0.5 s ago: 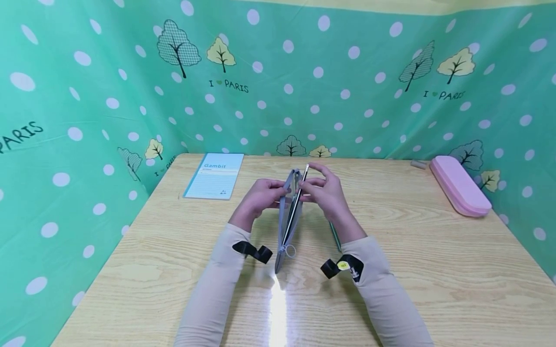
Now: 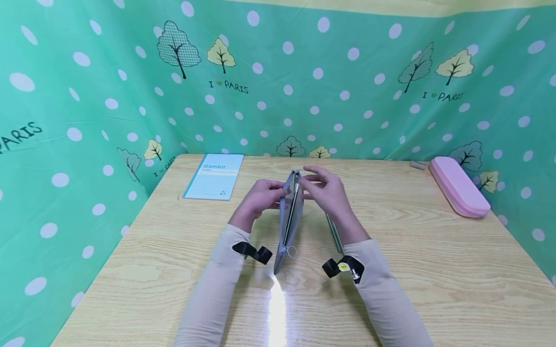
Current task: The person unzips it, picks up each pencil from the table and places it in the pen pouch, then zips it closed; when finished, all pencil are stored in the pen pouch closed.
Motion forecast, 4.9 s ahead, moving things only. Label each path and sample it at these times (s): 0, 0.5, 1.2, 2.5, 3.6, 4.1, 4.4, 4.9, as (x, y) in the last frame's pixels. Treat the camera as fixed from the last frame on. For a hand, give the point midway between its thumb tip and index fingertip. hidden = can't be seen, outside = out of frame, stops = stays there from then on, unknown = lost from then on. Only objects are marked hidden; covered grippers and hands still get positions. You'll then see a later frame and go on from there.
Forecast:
teal pencil: (337, 227) (337, 227) (337, 227) (337, 227) (344, 223) (342, 216) stops
right hand: (301, 173) (322, 171) (333, 197) (329, 205) (338, 201) (341, 189) stops

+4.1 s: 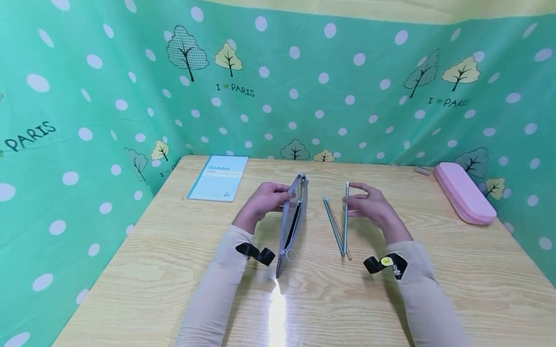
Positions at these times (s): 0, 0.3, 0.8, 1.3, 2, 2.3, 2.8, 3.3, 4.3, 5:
teal pencil: (346, 219) (346, 218) (344, 215) (330, 210) (324, 207) (319, 205) (303, 204) (300, 206) (295, 218) (294, 219)
right hand: (345, 192) (347, 191) (345, 188) (334, 181) (329, 178) (325, 175) (310, 173) (307, 175) (313, 174) (328, 201)

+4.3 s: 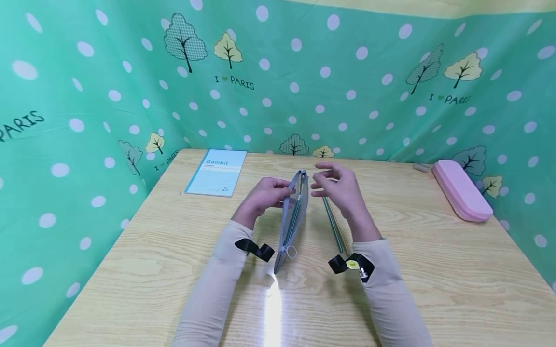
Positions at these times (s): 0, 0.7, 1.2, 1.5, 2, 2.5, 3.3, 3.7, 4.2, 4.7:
yellow pencil: (335, 226) (335, 226) (335, 226) (336, 225) (340, 227) (339, 214) (343, 209) (329, 206) (314, 199) (307, 197)
right hand: (313, 171) (328, 198) (329, 204) (328, 208) (331, 206) (339, 188) (346, 182) (334, 178) (321, 169) (316, 169)

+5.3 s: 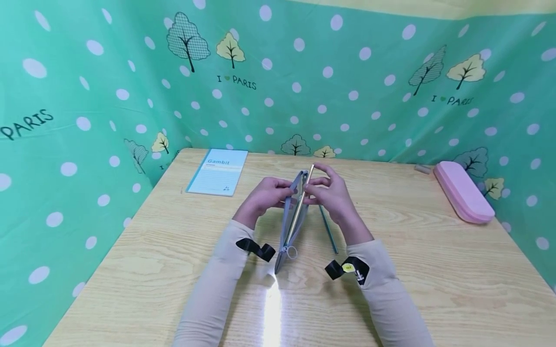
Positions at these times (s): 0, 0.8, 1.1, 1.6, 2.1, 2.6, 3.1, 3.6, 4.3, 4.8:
yellow pencil: (300, 203) (296, 213) (296, 218) stops
teal pencil: (327, 225) (327, 225) (327, 225) (327, 225) (327, 225) (324, 226) (327, 218) (338, 210) (335, 204) (325, 203)
right hand: (307, 175) (305, 176) (321, 173) (325, 191) (320, 199) (317, 207) (324, 200) (338, 190) (339, 178) (332, 176)

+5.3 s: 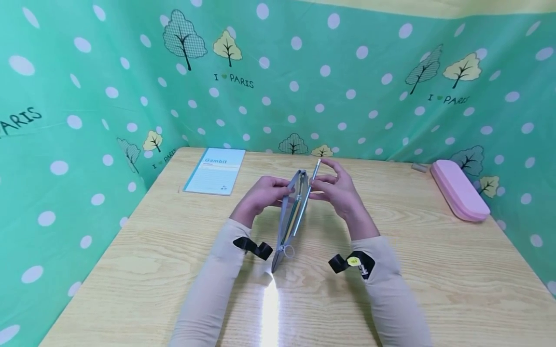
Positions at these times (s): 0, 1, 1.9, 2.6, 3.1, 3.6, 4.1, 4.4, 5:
gray mesh pen pouch: (291, 218) (291, 217) (291, 217) (291, 217) (290, 218) (291, 216) (292, 213) (308, 200) (332, 202)
teal pencil: (307, 198) (297, 201) (294, 204) (292, 213) (291, 216) hidden hidden hidden hidden
left hand: (291, 188) (291, 187) (291, 188) (291, 188) (290, 188) (290, 188) (289, 185) (289, 182) (304, 199)
right hand: (315, 170) (304, 173) (299, 176) (302, 177) (298, 188) (279, 246) (282, 241) (295, 215) (306, 196)

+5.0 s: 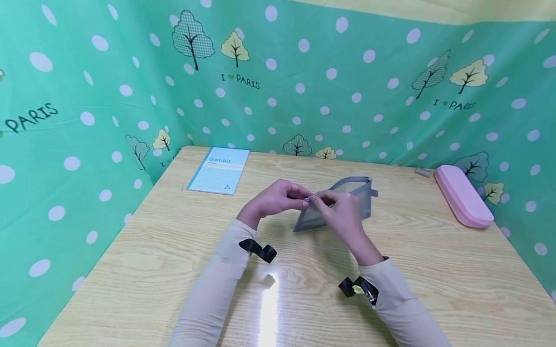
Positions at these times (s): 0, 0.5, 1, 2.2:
gray mesh pen pouch: (336, 204) (337, 206) (333, 210) (315, 213)
left hand: (308, 201) (309, 196) (298, 193) (271, 188)
right hand: (310, 198) (315, 195) (321, 196) (365, 195)

